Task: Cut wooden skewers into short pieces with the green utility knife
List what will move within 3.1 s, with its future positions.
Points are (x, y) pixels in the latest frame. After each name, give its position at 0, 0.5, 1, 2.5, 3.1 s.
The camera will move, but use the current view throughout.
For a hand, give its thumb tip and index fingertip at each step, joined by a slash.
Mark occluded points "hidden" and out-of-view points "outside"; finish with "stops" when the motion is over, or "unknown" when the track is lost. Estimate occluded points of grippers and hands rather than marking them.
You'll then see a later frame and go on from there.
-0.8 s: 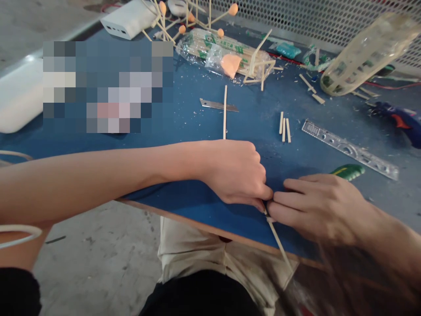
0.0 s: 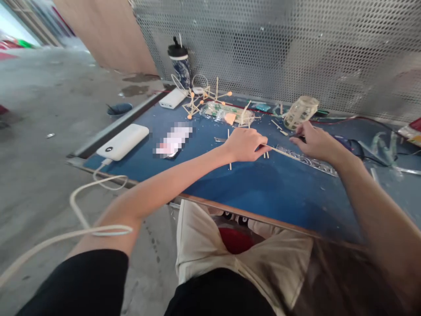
green utility knife: (299, 137) (304, 141) hidden (327, 163) (305, 152)
long wooden skewer: (282, 152) (281, 137) (284, 132) (275, 143) (275, 155)
left hand: (269, 148)/(258, 151) (272, 136)/(261, 141) (270, 133)/(266, 136) (274, 145)/(273, 147) (261, 151)/(258, 156)
right hand: (290, 139)/(295, 132) (294, 142)/(295, 135) (292, 140)/(297, 124) (273, 154)/(274, 147) (296, 141)/(296, 142)

